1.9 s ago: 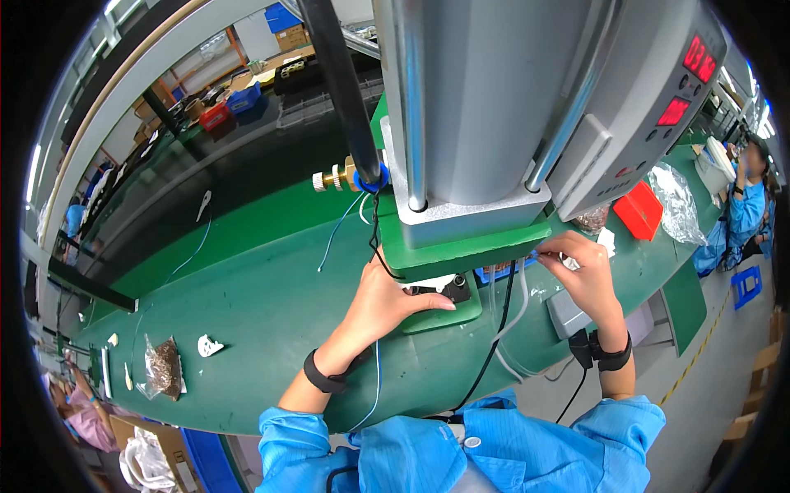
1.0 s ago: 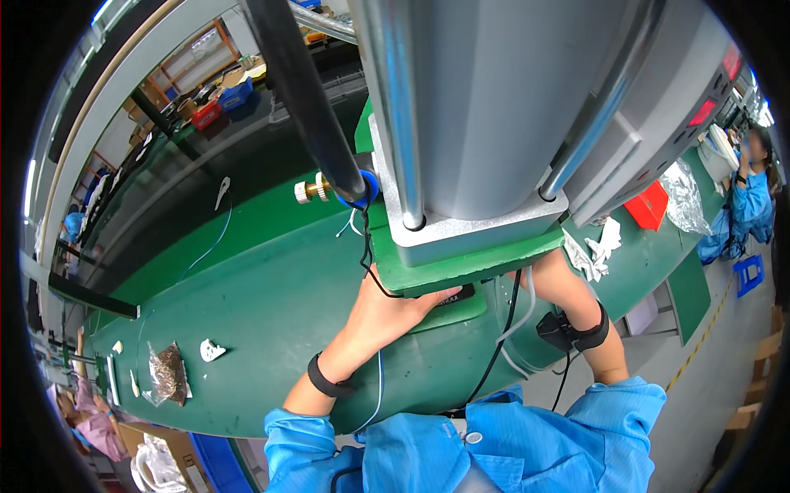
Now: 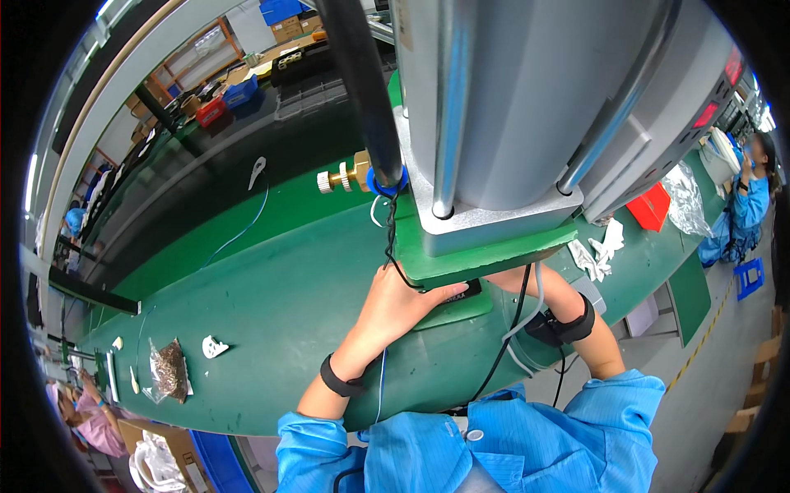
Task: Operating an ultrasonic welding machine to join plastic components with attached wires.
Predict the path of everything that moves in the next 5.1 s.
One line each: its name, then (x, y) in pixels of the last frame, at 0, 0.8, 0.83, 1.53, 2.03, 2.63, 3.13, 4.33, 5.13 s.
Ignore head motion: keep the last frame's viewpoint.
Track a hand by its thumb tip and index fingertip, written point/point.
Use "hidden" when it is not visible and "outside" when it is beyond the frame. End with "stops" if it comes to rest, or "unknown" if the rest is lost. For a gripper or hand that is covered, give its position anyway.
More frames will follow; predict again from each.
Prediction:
white plastic part with wire: hidden (443, 297) (441, 295) (389, 306) (256, 169) (267, 151) stops
white plastic part with wire: (257, 171) (257, 171) (257, 171) (257, 171) (257, 171) (368, 233) (380, 236) (458, 281) (441, 287)
left hand: (463, 286)/(451, 265) (430, 289)/(419, 269) (430, 288)/(417, 268) (434, 283)/(424, 273) (288, 188)/(265, 176) (338, 325)/(326, 311) (383, 252)/(377, 224) (447, 287)/(438, 256) (422, 293)/(406, 248)
right hand: (461, 264)/(458, 250) (570, 290)/(600, 255) (569, 289)/(598, 254) (510, 243)/(506, 237) (512, 233)/(504, 226) (526, 244)/(528, 240) (535, 253)/(531, 244) (471, 264)/(465, 237) (596, 274)/(614, 234)

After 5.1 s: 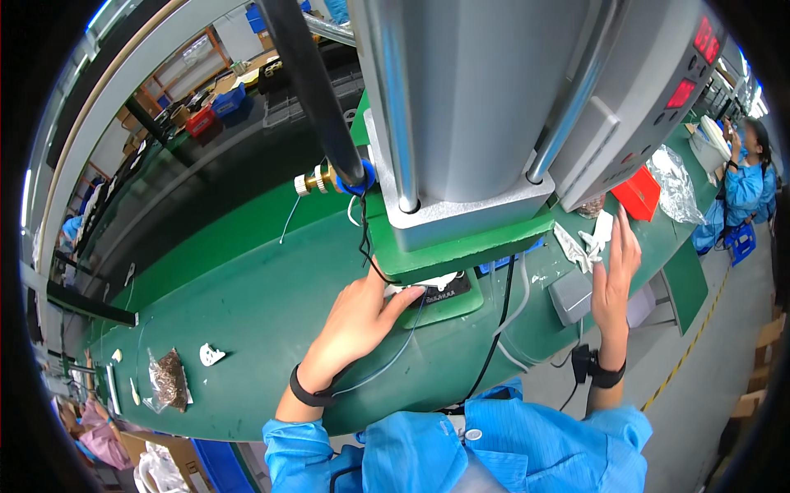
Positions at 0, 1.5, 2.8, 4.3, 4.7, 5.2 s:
white plastic part with wire: (430, 283) (438, 268) (346, 155) hidden hidden hidden
left hand: (412, 291)/(396, 247) (404, 271)/(417, 246) (288, 352)/(256, 339) (277, 346)/(250, 332) (272, 374)/(261, 343) (286, 403)/(282, 392)
right hand: (586, 266)/(603, 225) (514, 239)/(512, 226) (507, 253)/(502, 239) (525, 257)/(524, 237) (646, 375)/(636, 350) (520, 427)/(515, 433)

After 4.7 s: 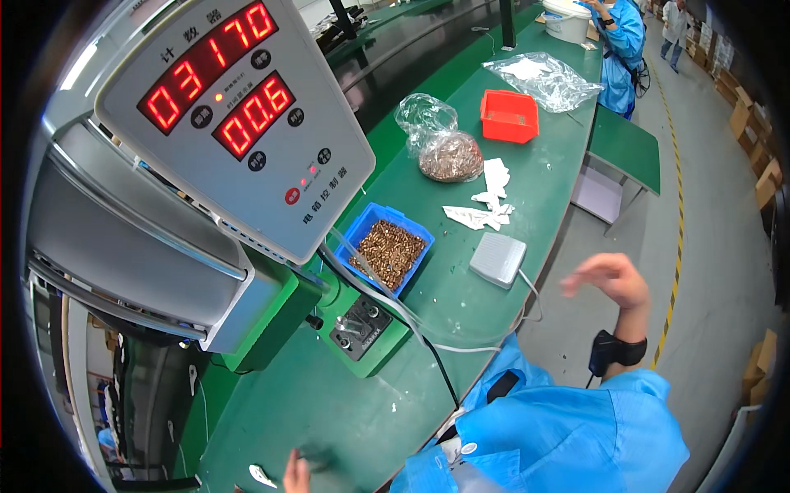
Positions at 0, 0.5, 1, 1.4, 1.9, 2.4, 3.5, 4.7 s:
left hand: (305, 464)/(287, 446) (336, 481)/(333, 474) (353, 483)/(351, 479) (335, 471)/(333, 467) (327, 468)/(326, 465) (325, 471)/(325, 468) (326, 483)/(327, 480) (284, 239)/(274, 224)
right hand: (608, 285)/(579, 270) (569, 378)/(569, 385) (565, 315)/(564, 318) (606, 305)/(609, 306) (511, 205)/(510, 192) (452, 236)/(450, 230) (447, 303)/(446, 295) (416, 245)/(404, 237)

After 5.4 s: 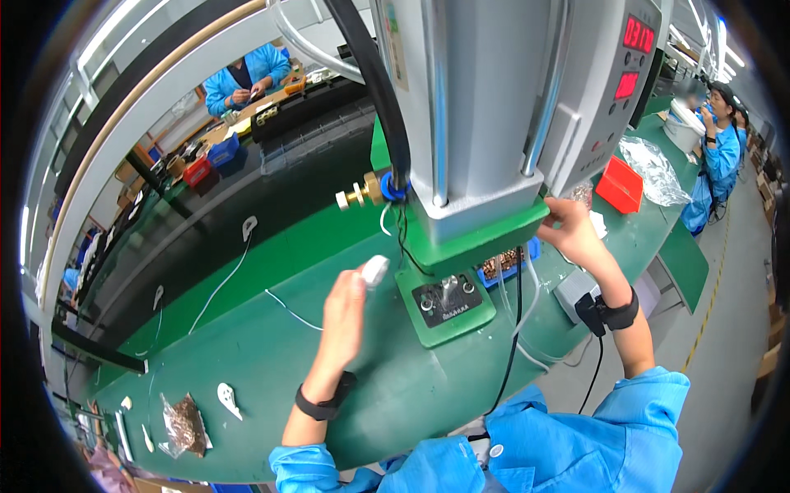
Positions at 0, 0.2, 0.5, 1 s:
white plastic part with wire: (373, 271) (435, 286) (445, 288) (447, 295)
left hand: (356, 279)/(370, 273) (443, 305)/(432, 274) (459, 307)/(444, 272) (457, 305)/(444, 276)
right hand: (534, 228)/(534, 219) (557, 241)/(555, 230) (513, 250)/(508, 235) (479, 273)/(469, 248)

